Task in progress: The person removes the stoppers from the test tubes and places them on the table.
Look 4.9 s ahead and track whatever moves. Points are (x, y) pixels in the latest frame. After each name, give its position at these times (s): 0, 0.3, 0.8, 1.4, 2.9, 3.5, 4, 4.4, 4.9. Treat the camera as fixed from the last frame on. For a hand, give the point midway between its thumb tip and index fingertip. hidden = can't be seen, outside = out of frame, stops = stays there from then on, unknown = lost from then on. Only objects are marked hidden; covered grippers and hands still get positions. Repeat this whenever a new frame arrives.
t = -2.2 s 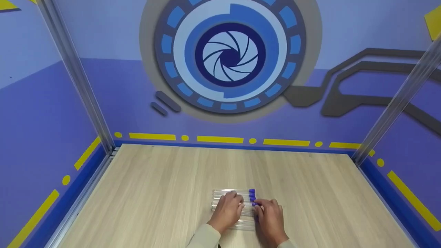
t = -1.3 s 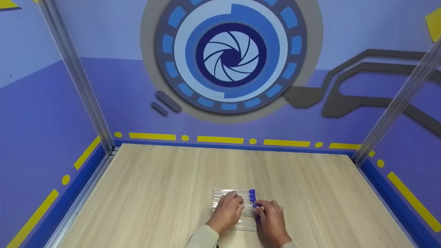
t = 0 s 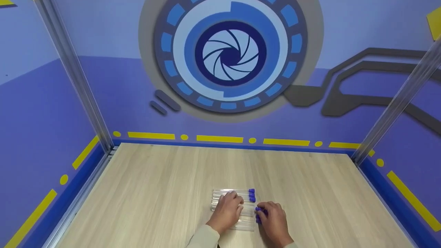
left hand: (245, 207) (245, 207) (244, 207) (244, 208) (240, 203) stops
right hand: (259, 210) (260, 210) (259, 210) (260, 210) (259, 204) (256, 201) stops

